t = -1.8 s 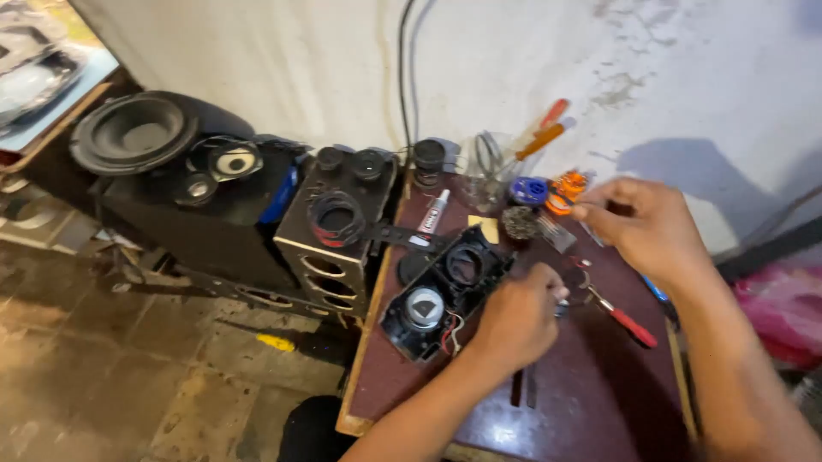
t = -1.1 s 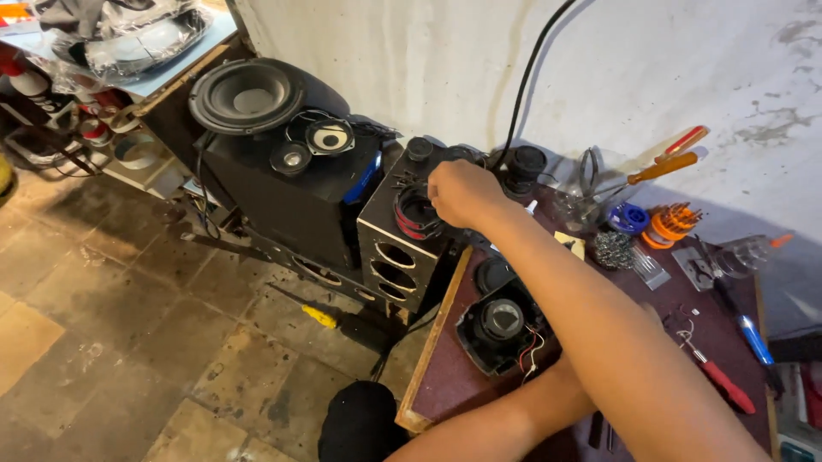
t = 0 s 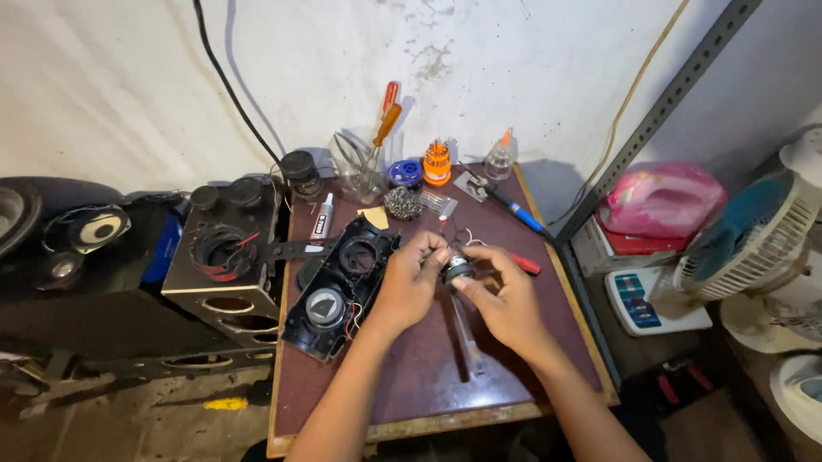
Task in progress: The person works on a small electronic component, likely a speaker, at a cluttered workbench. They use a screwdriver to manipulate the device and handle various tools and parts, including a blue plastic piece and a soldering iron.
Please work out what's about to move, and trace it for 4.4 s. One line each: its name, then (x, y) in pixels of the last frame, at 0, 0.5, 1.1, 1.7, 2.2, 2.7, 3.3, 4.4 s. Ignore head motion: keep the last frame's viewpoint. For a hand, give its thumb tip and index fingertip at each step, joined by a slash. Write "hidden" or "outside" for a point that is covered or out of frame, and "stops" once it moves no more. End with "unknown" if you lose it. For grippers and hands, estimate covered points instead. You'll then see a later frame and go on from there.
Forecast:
small round speaker driver with wires: (457, 269) (461, 275) (467, 272) (463, 276) (457, 289) (458, 301) stops
metal tweezers: (466, 334) (440, 333) (439, 334) (440, 325) (428, 344) (421, 355) stops
left hand: (442, 248)/(448, 259) (458, 275)/(448, 266) (459, 278)/(450, 269) (451, 268)/(451, 263) (444, 280)/(445, 278) (449, 293)/(450, 287) (451, 295)/(457, 290) (453, 296)/(452, 294)
right hand: (456, 281)/(465, 250) (462, 285)/(474, 264) (468, 279)/(483, 261) (454, 282)/(476, 262) (449, 302)/(469, 279) (465, 279)/(473, 277) (469, 286)/(469, 286) (465, 284)/(464, 280)

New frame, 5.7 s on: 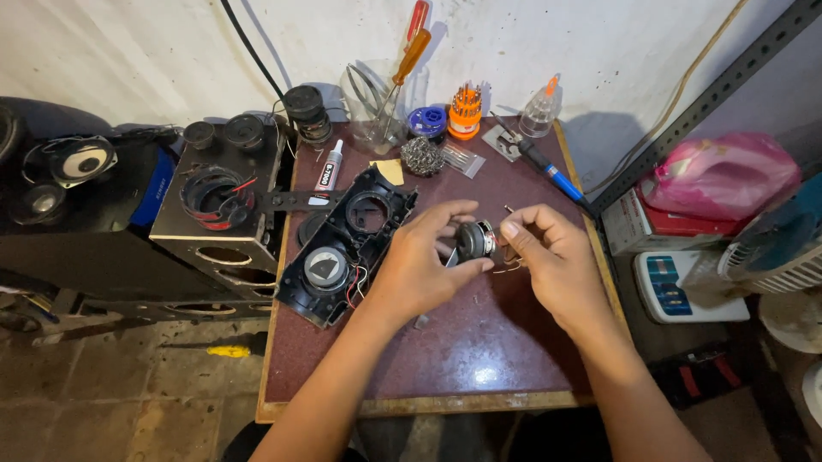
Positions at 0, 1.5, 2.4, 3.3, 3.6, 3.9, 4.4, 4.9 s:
small round speaker driver with wires: (477, 240) (542, 219) (481, 241) (479, 249) (478, 244) (466, 230) (436, 208) (410, 198)
metal tweezers: (425, 316) hidden hidden hidden hidden hidden hidden (425, 259)
left hand: (482, 266)/(474, 205) (480, 271)/(478, 191) (498, 265)/(487, 204) (497, 268)/(494, 208) (496, 264)/(487, 199) (482, 257)/(473, 197) (443, 225)/(449, 176) (414, 213)/(420, 167)
right hand: (504, 227)/(500, 227) (587, 199)/(580, 197) (519, 226)/(514, 232) (519, 236)/(511, 222) (513, 241)/(512, 243) (512, 263)/(507, 255) (521, 254)/(508, 239) (537, 229)/(523, 214)

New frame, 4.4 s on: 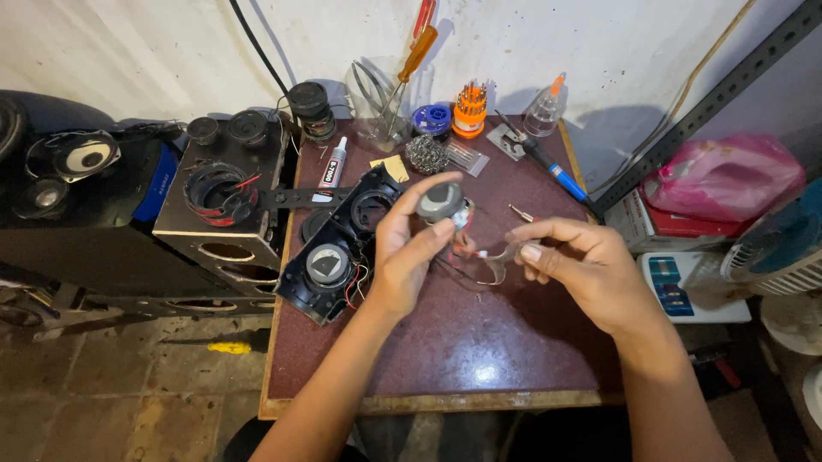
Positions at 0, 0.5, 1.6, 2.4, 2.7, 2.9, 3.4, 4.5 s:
small round speaker driver with wires: (443, 207) (417, 196) (473, 237) stops
left hand: (450, 224)/(456, 175) (421, 211)/(427, 165) (490, 267)/(489, 209) (489, 273)/(493, 210) (479, 256)/(489, 216) (470, 238)/(488, 237) (467, 232)/(470, 257) (471, 230)/(483, 242)
right hand: (527, 254)/(513, 238) (542, 228)/(529, 214) (513, 250)/(504, 248) (505, 257)/(499, 261) (499, 257)/(496, 253) (492, 257)/(488, 252) (496, 250)/(494, 251) (492, 256)/(492, 249)

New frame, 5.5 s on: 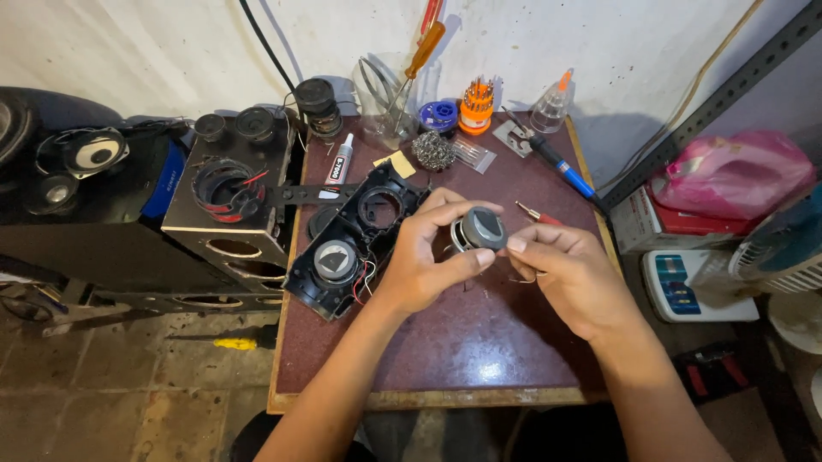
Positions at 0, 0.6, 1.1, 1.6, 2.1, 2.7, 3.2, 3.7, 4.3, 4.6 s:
small round speaker driver with wires: (478, 231) (472, 235) (466, 219) (472, 222) (469, 223) (461, 219) (469, 223) (464, 219) stops
left hand: (493, 259)/(494, 206) (470, 215)/(461, 261) (478, 229)/(485, 206) (477, 236)/(490, 201) (479, 237)/(495, 203) (464, 217)/(481, 196) (478, 238)/(491, 199) (469, 220)/(487, 202) (479, 220)/(486, 207) (485, 220)/(483, 202)
right hand: (510, 247)/(504, 253) (494, 251)/(493, 249) (504, 247)/(500, 244) (500, 243)/(494, 253) (498, 251)/(494, 246) (489, 250)/(489, 248) (496, 247)/(486, 246) (490, 245)/(490, 239) (490, 242)/(492, 236) (487, 240)/(490, 247)

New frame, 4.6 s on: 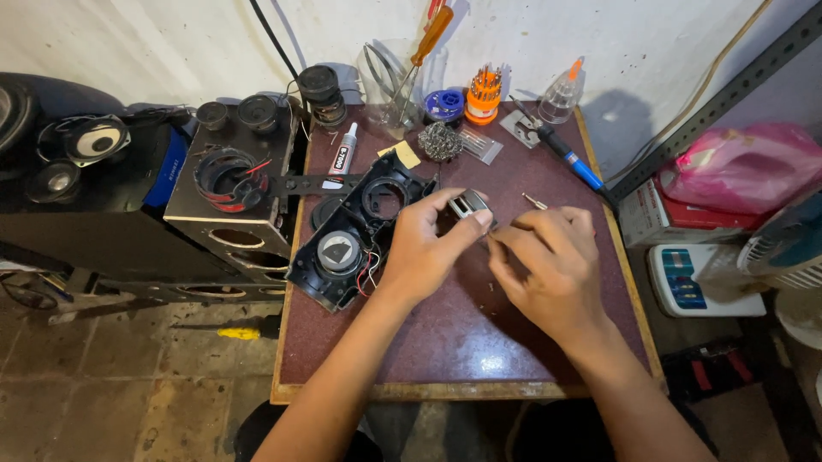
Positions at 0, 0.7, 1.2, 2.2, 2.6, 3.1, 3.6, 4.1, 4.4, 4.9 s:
left hand: (491, 213)/(490, 194) (502, 221)/(482, 185) (484, 199)/(489, 187) (473, 191)/(493, 185) stops
right hand: (493, 233)/(496, 240) (510, 220)/(507, 234) (498, 235)/(501, 221) (502, 241)/(503, 226) (503, 240)/(503, 228) (518, 236)/(501, 226) (519, 235)/(503, 224) (521, 238)/(503, 228) (500, 240)/(502, 223) (508, 233)/(499, 226)

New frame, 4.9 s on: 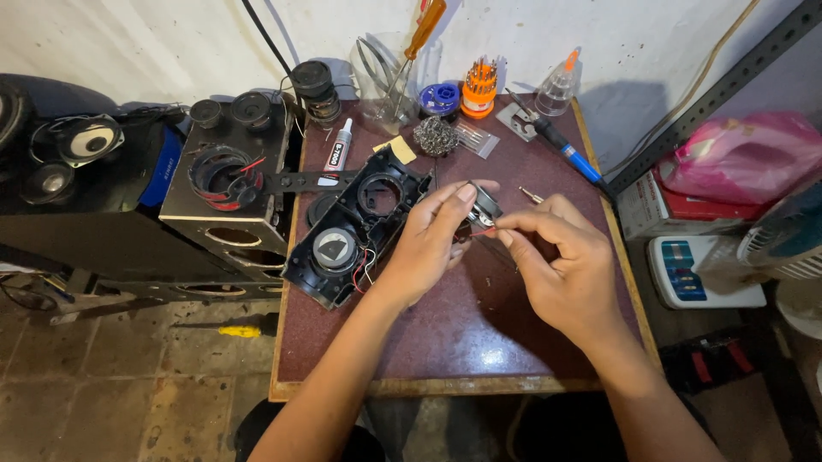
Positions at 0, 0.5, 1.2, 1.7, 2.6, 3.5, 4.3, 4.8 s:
small round speaker driver with wires: (480, 209) (481, 211) (480, 208) (479, 207) (479, 209) (462, 202) (422, 180) (443, 189)
left hand: (471, 190)/(495, 186) (470, 190)/(497, 188) (476, 185)/(497, 181) (470, 184)/(494, 184) (471, 184)/(495, 183) (452, 167)/(485, 186) (396, 160)/(445, 150) (424, 172)/(465, 162)
right hand: (504, 228)/(494, 220) (509, 231)/(497, 222) (498, 224)/(495, 218) (503, 224)/(495, 219) (507, 226)/(494, 221) (535, 215)/(536, 201) (526, 229)/(536, 205) (503, 234)/(505, 221)

